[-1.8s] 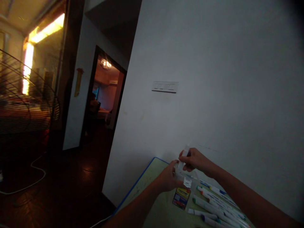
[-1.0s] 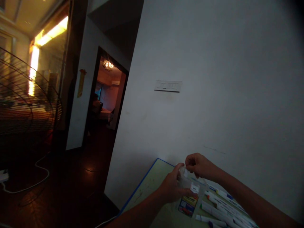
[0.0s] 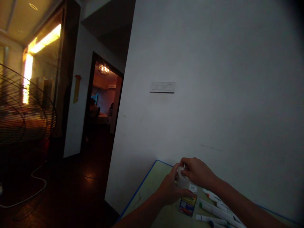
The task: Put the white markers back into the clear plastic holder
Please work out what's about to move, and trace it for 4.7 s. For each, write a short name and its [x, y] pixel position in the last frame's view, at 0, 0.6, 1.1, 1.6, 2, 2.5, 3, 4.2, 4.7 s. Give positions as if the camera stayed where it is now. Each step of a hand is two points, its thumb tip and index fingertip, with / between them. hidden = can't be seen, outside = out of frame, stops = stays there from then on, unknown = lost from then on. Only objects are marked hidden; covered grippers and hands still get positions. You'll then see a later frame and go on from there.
white marker with black cap: hidden hidden hidden hidden hidden [211, 200] [212, 166] [196, 165] [188, 176]
left hand: [195, 202]/[182, 165] [194, 202]/[180, 165] [195, 202]/[180, 166] [194, 202]/[180, 166] [194, 201]/[180, 165] [193, 200]/[180, 166] [193, 201]/[181, 166] [193, 196]/[181, 165] [193, 195]/[181, 165]
right hand: [185, 172]/[182, 169] [220, 203]/[215, 200] [219, 204]/[218, 208] [213, 201]/[214, 207] [220, 198]/[217, 200] [221, 206]/[215, 206] [223, 177]/[218, 179] [199, 154]/[197, 154] [188, 172]/[185, 169]

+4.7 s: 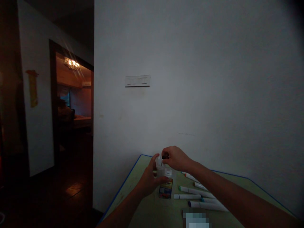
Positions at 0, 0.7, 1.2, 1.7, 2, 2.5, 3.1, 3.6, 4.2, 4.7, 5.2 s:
white marker with dark teal cap: [159, 166] [159, 165] [160, 166] [159, 166] [168, 148] [211, 153] [175, 149] [165, 156] [161, 162] [161, 164] [160, 165]
right hand: [165, 161]/[162, 159] [164, 161]/[161, 157] [161, 160]/[160, 158] [161, 161]/[160, 159] [170, 139]/[172, 140] [188, 138]/[189, 135] [169, 153]/[169, 152] [171, 157]/[168, 151] [162, 157]/[158, 155] [159, 161]/[158, 154] [162, 162]/[161, 158]

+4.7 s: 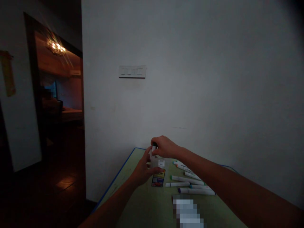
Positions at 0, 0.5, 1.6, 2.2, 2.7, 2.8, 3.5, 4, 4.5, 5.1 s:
white marker with ochre cap: hidden hidden hidden hidden hidden hidden hidden [195, 175] [189, 149] [176, 131]
right hand: [153, 153]/[152, 147] [155, 154]/[154, 151] [159, 155]/[158, 154] [156, 154]/[157, 152] [158, 153]/[157, 152] [157, 153]/[157, 152] [191, 168]/[188, 167] [189, 174]/[191, 176] [183, 141]/[181, 139] [173, 130]/[176, 123]

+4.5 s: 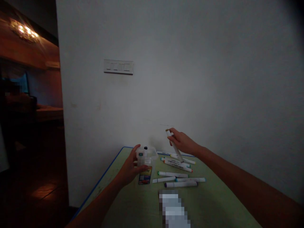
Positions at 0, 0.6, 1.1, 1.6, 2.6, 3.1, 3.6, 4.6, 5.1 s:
white marker with ochre cap: [175, 146] [162, 128] [155, 136] [153, 129] [143, 143] [141, 148] [141, 149] stops
right hand: [168, 138]/[167, 136] [159, 128]/[162, 121] [157, 140]/[155, 140] [157, 135]/[160, 141] [142, 146]/[141, 144] [141, 151]/[139, 145] [143, 152]/[140, 147] [143, 151]/[141, 146] [182, 169]/[180, 171]

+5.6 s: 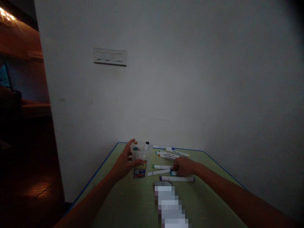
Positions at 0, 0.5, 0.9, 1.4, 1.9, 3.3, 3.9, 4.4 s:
white marker with ochre cap: [136, 145] [136, 145] [136, 145] hidden hidden [143, 149] stops
white marker with light blue cap: [181, 173] [181, 164] [168, 127] [135, 139] [127, 150] [123, 157] [127, 153] [116, 155]
left hand: [143, 160]/[135, 141] [143, 160]/[135, 141] [142, 160]/[135, 141] [142, 161]/[134, 141] [142, 162]/[135, 141] [142, 165]/[136, 143] [143, 165]/[136, 142] [145, 167]/[137, 143]
right hand: [178, 173]/[176, 173] [181, 166]/[177, 167] [175, 120]/[175, 117] [139, 133]/[135, 133] [137, 145]/[132, 146] unknown

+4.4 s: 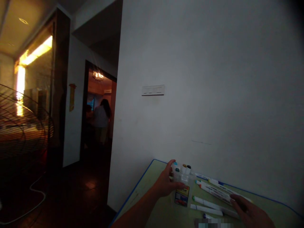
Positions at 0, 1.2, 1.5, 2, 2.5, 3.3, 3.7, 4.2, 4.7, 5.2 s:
clear plastic marker holder: [182, 186] [182, 185] [183, 185] [189, 186] stops
white marker with dark teal cap: [177, 175] [177, 175] [177, 174] [183, 175] [198, 182] stops
white marker with black cap: [188, 172] [188, 171] [189, 171] [195, 172] stops
white marker with ochre cap: [184, 170] [184, 169] [185, 170] [190, 171] [191, 173] stops
white marker with light blue cap: [175, 166] [175, 166] [175, 166] [180, 166] [181, 169] stops
left hand: [185, 190]/[175, 161] [186, 190]/[176, 161] [185, 189]/[175, 161] [190, 191]/[184, 164] [191, 190]/[181, 162] stops
right hand: [231, 201]/[229, 198] [229, 199]/[226, 196] [224, 196]/[220, 194] [222, 192]/[219, 189] [224, 202]/[220, 199] [224, 206]/[220, 205] stops

